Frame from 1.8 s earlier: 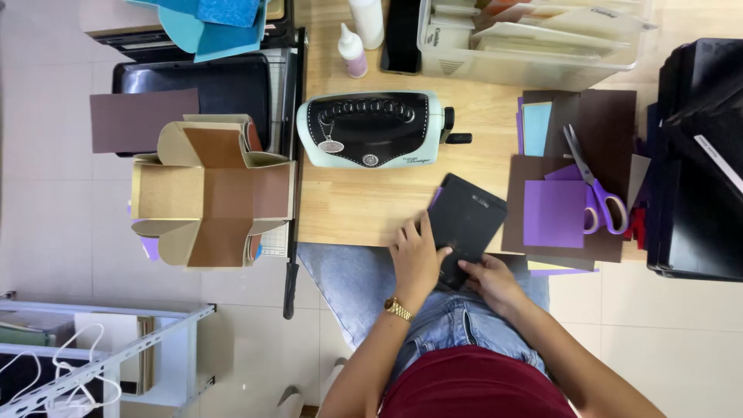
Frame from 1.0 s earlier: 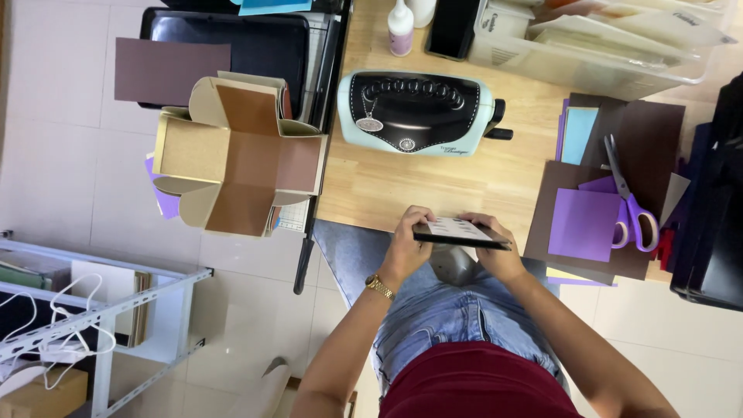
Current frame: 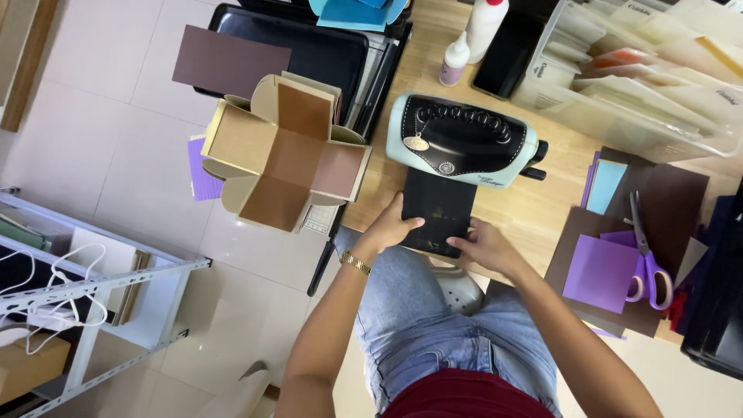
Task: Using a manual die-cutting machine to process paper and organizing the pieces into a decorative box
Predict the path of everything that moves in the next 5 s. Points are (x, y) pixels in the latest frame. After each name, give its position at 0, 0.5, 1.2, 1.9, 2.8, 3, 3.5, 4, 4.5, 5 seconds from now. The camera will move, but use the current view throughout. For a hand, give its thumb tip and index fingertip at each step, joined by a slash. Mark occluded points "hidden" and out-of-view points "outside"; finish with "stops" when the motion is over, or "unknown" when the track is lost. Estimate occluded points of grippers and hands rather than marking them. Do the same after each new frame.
mint and black die-cutting machine: (461, 140) (453, 142) (484, 193) (482, 195) (480, 193) (478, 194) (482, 195) stops
black cutting plate: (438, 209) (438, 203) (453, 246) (454, 252) (454, 252) (452, 249) (457, 245) (465, 244) (459, 248) (460, 248)
left hand: (426, 220)/(404, 192) (422, 206)/(416, 184) (437, 230)/(411, 207) (558, 203)/(522, 178) (550, 205)/(525, 177) (547, 197)/(524, 175) (547, 199)/(528, 178) (555, 199)/(529, 187) (553, 202)/(531, 182) (556, 204)/(534, 181)
right hand: (448, 241)/(455, 232) (480, 132)/(474, 111) (561, 201)/(571, 159) (569, 226)/(557, 207) (579, 169)/(579, 176) (552, 199)/(557, 203) (615, 176)/(614, 181) (623, 241)/(616, 228) (574, 291)/(584, 275) (534, 258)/(554, 257)

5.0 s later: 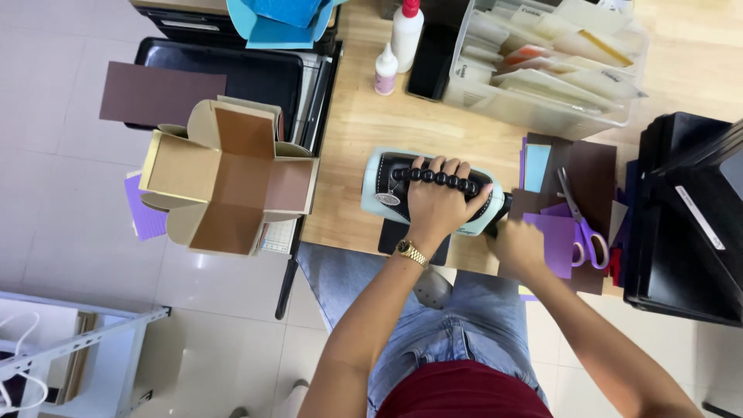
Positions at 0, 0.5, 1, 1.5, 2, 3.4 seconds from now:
black cutting plate: (413, 240) (414, 235) (423, 234) (415, 233) (415, 234) (436, 158)
right hand: (485, 242)/(502, 237) (512, 172)/(512, 177) (542, 198)/(543, 189) (492, 238)/(497, 234) (527, 166)/(527, 169) (542, 173)/(536, 166)

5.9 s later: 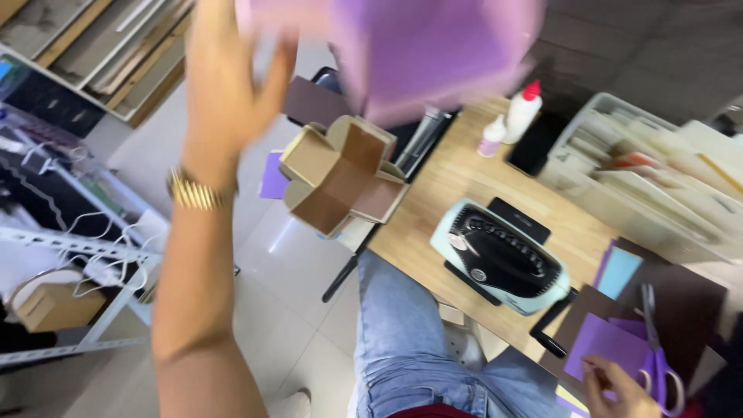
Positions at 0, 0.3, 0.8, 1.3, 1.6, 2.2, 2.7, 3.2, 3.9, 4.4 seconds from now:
pink and purple explosion box: hidden (337, 184) (346, 172) stops
right hand: (586, 367)/(586, 358) (568, 322)/(563, 320) (570, 335)/(566, 331) (576, 326)/(582, 315) (552, 324)/(557, 325) (574, 321)/(579, 322) (538, 337)/(548, 343) (565, 300)/(564, 303) (550, 336)/(560, 335) (550, 326)/(553, 332)

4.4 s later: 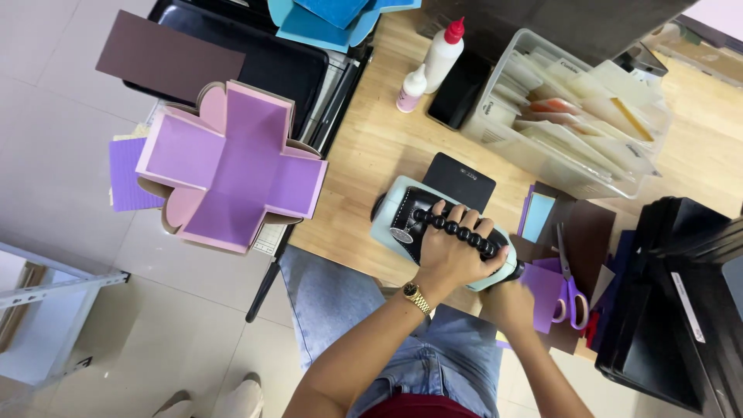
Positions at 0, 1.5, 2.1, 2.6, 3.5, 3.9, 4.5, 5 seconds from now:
mint and black die-cutting machine: (443, 233) (443, 238) (439, 240) (436, 246) (424, 265) (420, 266) (399, 171) (397, 176)
black cutting plate: (459, 186) (464, 184) (458, 182) (465, 191) (463, 216) (567, 200) (535, 302) (483, 296)
left hand: (504, 246)/(485, 230) (508, 254)/(484, 240) (502, 251)/(482, 234) (498, 267)/(481, 250) (477, 306)/(465, 274) (471, 306)/(461, 272) (461, 158)/(431, 146) (491, 343)/(480, 277)
right hand: (489, 286)/(492, 290) (511, 264)/(503, 257) (474, 303)/(484, 299) (477, 307)/(477, 299) (477, 249)/(475, 243) (561, 236)/(571, 228) (543, 314)/(548, 302) (481, 304)/(478, 289)

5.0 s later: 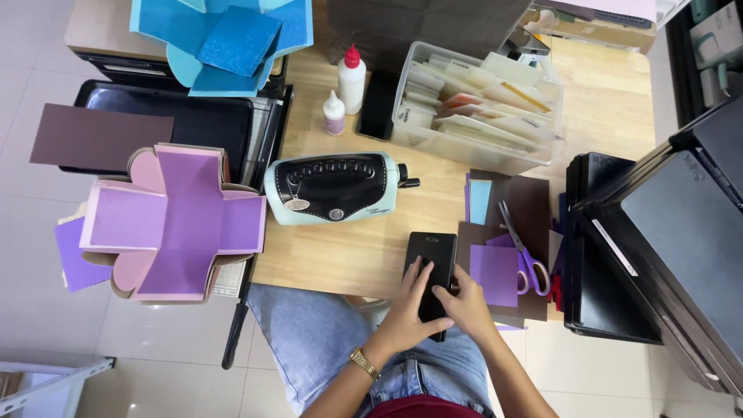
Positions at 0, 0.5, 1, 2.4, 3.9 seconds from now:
black cutting plate: (428, 279) (410, 277) (369, 271) (356, 268) (356, 268)
black cutting plate: hidden (446, 271) (425, 266) stops
translucent embossing folder: hidden (438, 286) (444, 275) (448, 279) (392, 270)
purple paper square: hidden (439, 283) (445, 270) (456, 271) (474, 296)
left hand: (451, 322)/(430, 264) (421, 312)/(409, 259) (356, 288)/(340, 276) (424, 325)/(399, 259) (402, 299)/(407, 264)
right hand: (440, 289)/(435, 276) (447, 271)/(444, 265) (463, 270)/(471, 267) (491, 278)/(489, 279) (512, 307)/(512, 298)

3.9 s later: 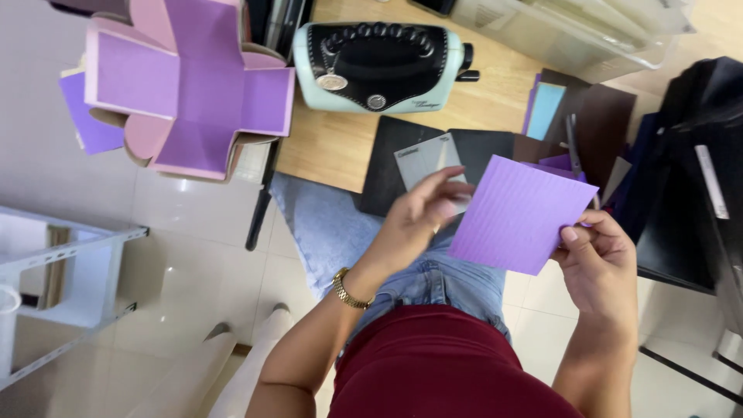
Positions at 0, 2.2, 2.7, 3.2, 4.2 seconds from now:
purple paper square: (522, 215) (79, 117) stops

